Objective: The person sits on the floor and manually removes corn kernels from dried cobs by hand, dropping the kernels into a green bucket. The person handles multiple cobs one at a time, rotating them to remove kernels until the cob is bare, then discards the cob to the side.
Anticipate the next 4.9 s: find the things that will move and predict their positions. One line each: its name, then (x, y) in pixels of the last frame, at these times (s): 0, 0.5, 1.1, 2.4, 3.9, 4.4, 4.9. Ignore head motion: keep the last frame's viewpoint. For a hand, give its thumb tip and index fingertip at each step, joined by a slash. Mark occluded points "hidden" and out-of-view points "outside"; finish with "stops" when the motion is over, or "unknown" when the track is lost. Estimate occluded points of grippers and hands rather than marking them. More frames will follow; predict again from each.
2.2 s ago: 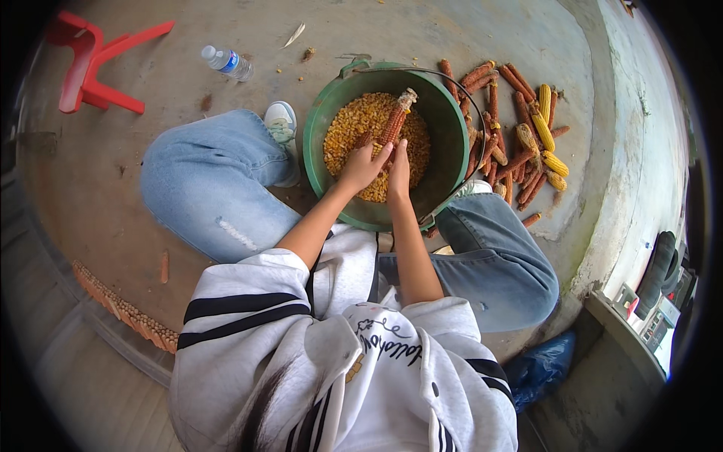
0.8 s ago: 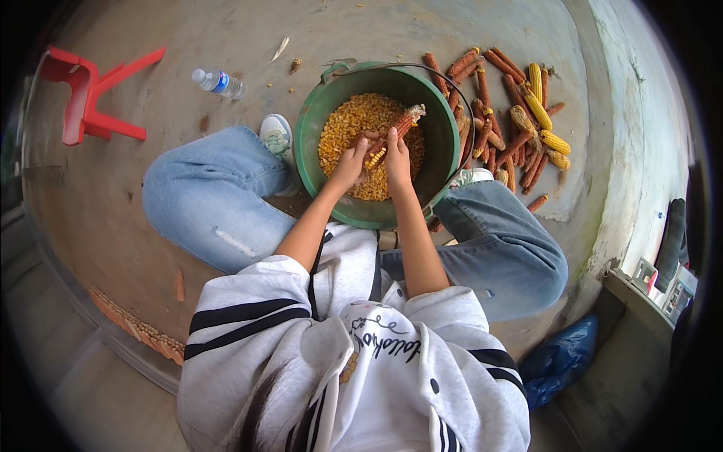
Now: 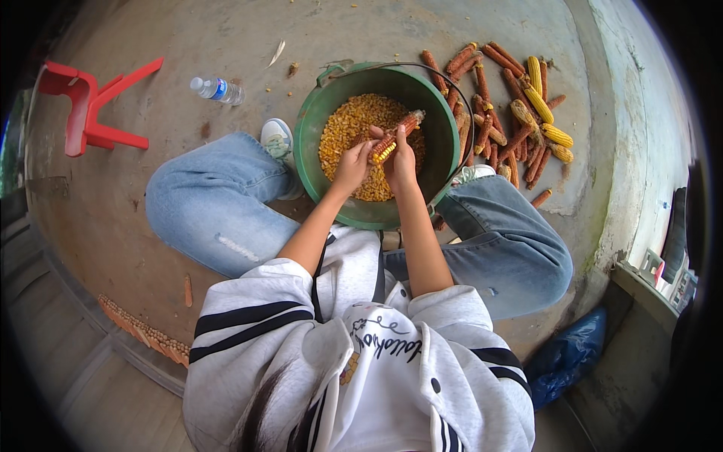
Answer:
mostly shelled red corn cob: (395, 136) (399, 133) (403, 129) (399, 137) (370, 123) (395, 118) (453, 108)
small bare reddish cob: (360, 139) (358, 143) (360, 145) hidden (353, 158) hidden hidden
left hand: (371, 143)/(380, 141) (376, 147)/(384, 133) (376, 148)/(387, 155) (367, 142)/(370, 141) (355, 132)/(360, 122) (361, 143)/(366, 138) (370, 147)/(376, 141)
right hand: (401, 128)/(378, 131) (403, 129)/(381, 130) (406, 124)/(383, 126) (397, 128)/(389, 132) (364, 140)/(371, 134) (397, 129)/(393, 123) (458, 118)/(460, 110)

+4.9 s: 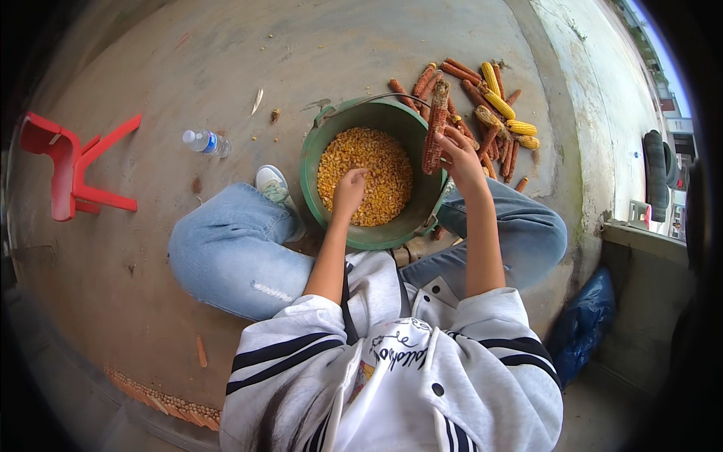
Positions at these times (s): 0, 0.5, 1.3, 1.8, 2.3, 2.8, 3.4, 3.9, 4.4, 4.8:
mostly shelled red corn cob: (435, 127) (582, 140) hidden hidden hidden hidden hidden hidden hidden hidden
full yellow ear of corn: hidden hidden (479, 188) (479, 188) (479, 181) (493, 192) (536, 128) (413, 116) (359, 157) (371, 153)
dry corn husk piece: hidden hidden hidden hidden hidden hidden (551, 115) (438, 99) (367, 200) (377, 204)
left hand: (362, 176)/(366, 170) (359, 177)/(363, 172) (342, 196)/(345, 190) (334, 199)/(337, 193) (332, 204)/(335, 199) (341, 202)/(344, 196) (367, 177)/(371, 168) (356, 156)/(380, 158) (345, 159)/(372, 162) (356, 167)/(379, 170)
right hand: (441, 134)/(440, 127) (579, 148)/(583, 144) (475, 241)/(474, 242) (479, 214)/(488, 210) (477, 191)/(487, 189) (503, 176)/(499, 182) (561, 113)/(554, 121) (451, 102)/(450, 113) (379, 227)/(382, 223) (391, 204)/(386, 207)

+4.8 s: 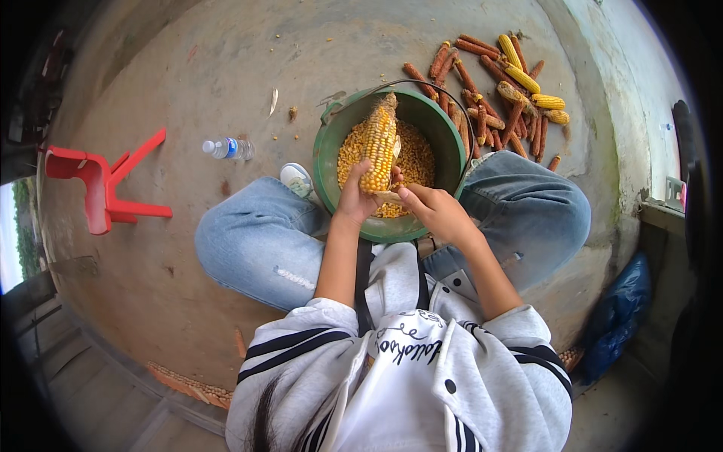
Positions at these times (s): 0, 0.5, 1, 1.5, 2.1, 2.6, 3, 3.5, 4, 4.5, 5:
full yellow ear of corn: (380, 145) (385, 145) (404, 148) (409, 152) (424, 160) (422, 161) (428, 153) (412, 146) (431, 74) (394, 141) (369, 179)
dry corn husk piece: (389, 195) (402, 198) hidden hidden hidden hidden hidden hidden (290, 129) (237, 184) (237, 184)
left hand: (366, 161)/(391, 161) (384, 168)/(394, 160) (402, 182)/(397, 158) (410, 186)/(393, 154) (418, 197)/(403, 159) (413, 196)/(394, 169) (409, 190)/(401, 182) (406, 192)/(399, 198) (288, 134)/(284, 140) (364, 180)/(374, 175) (356, 190)/(375, 191)
right hand: (401, 196)/(400, 198) (412, 178)/(412, 176) (411, 170)/(407, 166) (410, 169)/(404, 167) (427, 161)/(413, 167) (433, 155)/(418, 166) (433, 148)/(417, 152) (411, 140)/(398, 145) (431, 79)/(422, 81) (396, 145)/(386, 152) (384, 168)/(376, 180)

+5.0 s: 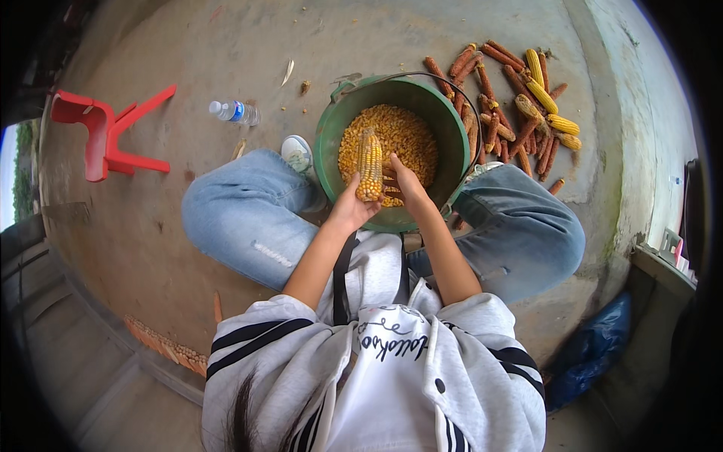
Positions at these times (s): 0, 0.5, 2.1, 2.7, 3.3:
small bare reddish cob: hidden hidden (402, 150) (408, 164) (412, 158)
full yellow ear of corn: (369, 165) (368, 175) (389, 169) (386, 175) (398, 180)
left hand: (354, 173)/(374, 178) (357, 179)/(375, 187) (378, 174)/(393, 180) (381, 172)/(388, 181) (392, 177)/(401, 184)
right hand: (386, 157)/(377, 167) (373, 171)/(385, 175) (405, 155)/(406, 144) (403, 168)/(403, 163) (406, 164)/(407, 150)

